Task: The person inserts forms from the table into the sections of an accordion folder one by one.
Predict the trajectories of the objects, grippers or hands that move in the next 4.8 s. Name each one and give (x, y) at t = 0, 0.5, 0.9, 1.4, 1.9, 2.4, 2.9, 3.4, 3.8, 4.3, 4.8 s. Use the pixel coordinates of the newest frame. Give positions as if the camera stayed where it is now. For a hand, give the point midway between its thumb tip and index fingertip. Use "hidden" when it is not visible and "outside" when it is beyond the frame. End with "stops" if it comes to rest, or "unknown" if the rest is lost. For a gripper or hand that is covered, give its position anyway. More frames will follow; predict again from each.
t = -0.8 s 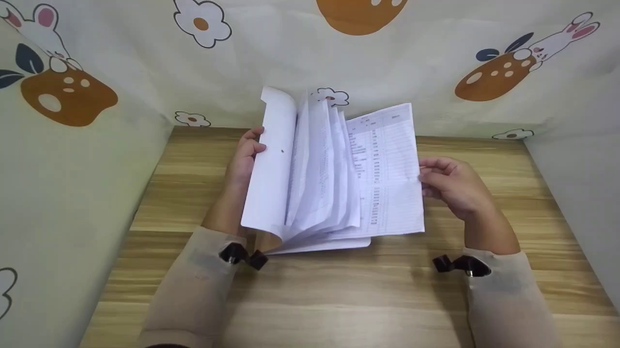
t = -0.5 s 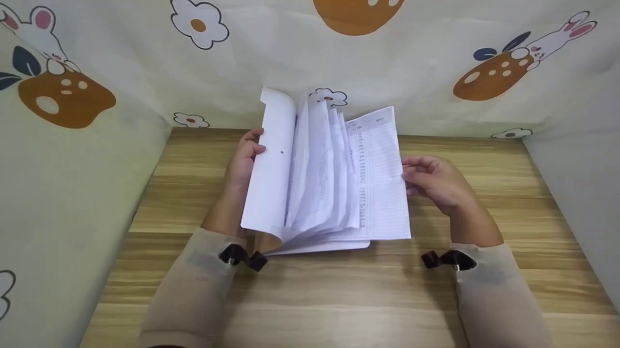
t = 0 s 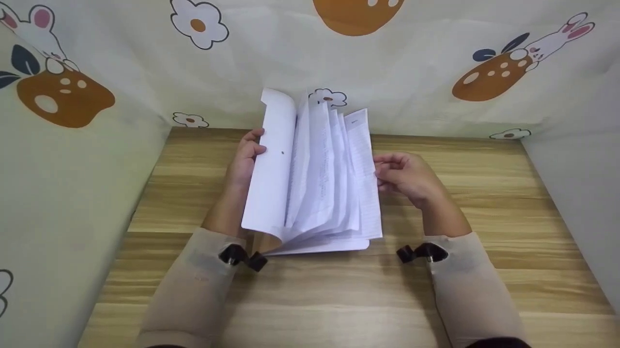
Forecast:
orange cartoon accordion folder: (305, 185) (306, 185) (306, 185) (310, 186) (314, 189) (314, 193) stops
left hand: (260, 143) (260, 143) (261, 143) (265, 144) (285, 150) (305, 161) (319, 171) (327, 174) (325, 176) (320, 165) (290, 134)
right hand: (369, 170) (354, 172) (355, 171) (367, 166) (387, 163) (389, 162) (387, 163) (386, 162) (387, 161) (390, 157) (389, 151)

